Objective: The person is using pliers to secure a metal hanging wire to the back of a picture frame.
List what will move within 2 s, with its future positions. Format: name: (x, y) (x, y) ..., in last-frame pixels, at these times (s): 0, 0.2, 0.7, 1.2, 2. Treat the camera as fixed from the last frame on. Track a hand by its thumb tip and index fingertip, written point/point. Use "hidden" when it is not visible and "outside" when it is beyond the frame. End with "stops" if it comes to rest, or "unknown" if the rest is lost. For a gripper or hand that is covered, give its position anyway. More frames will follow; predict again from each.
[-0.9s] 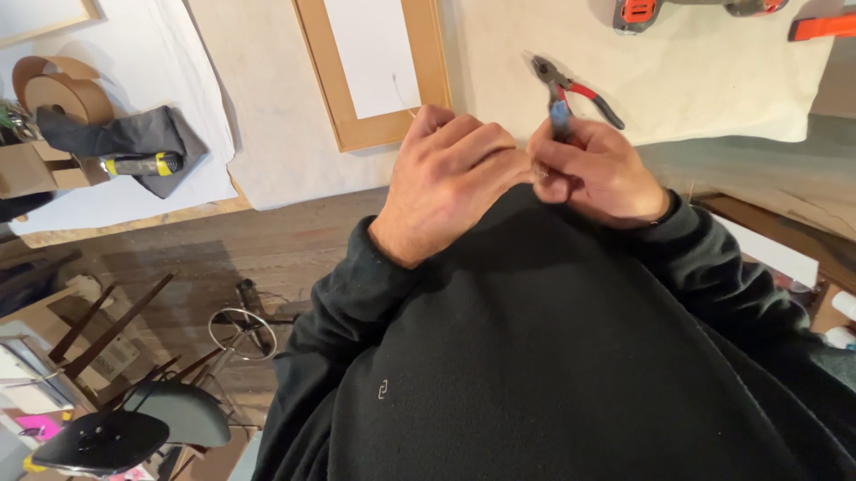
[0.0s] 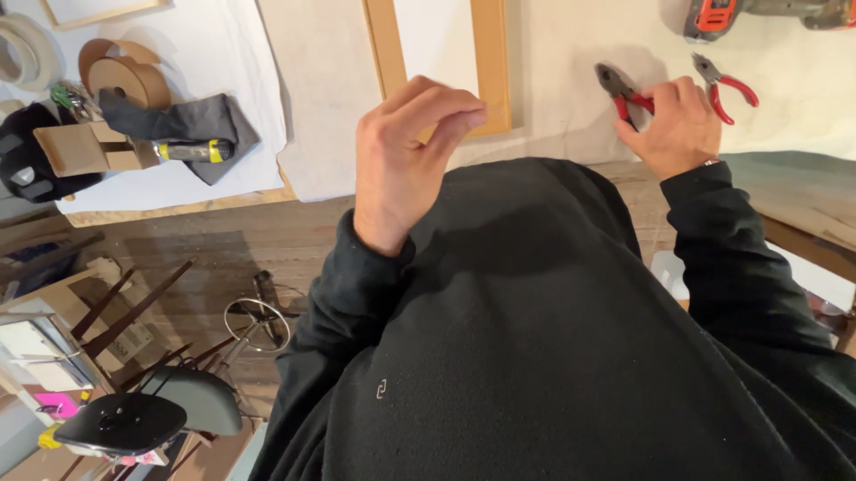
large red and black pliers: (623, 96) (633, 88) (547, 117) (467, 115) (472, 131)
thin metal hanging wire: (481, 107) (437, 97) (425, 132) (423, 151) (440, 158)
left hand: (478, 114)/(481, 109) (432, 107)/(436, 103) (416, 133)/(406, 138) (419, 150)/(410, 144) (416, 170)/(413, 176)
right hand: (624, 114)/(650, 97) (631, 101)/(645, 96) (521, 124)/(508, 125) (481, 96)/(452, 55) (479, 91)/(471, 90)

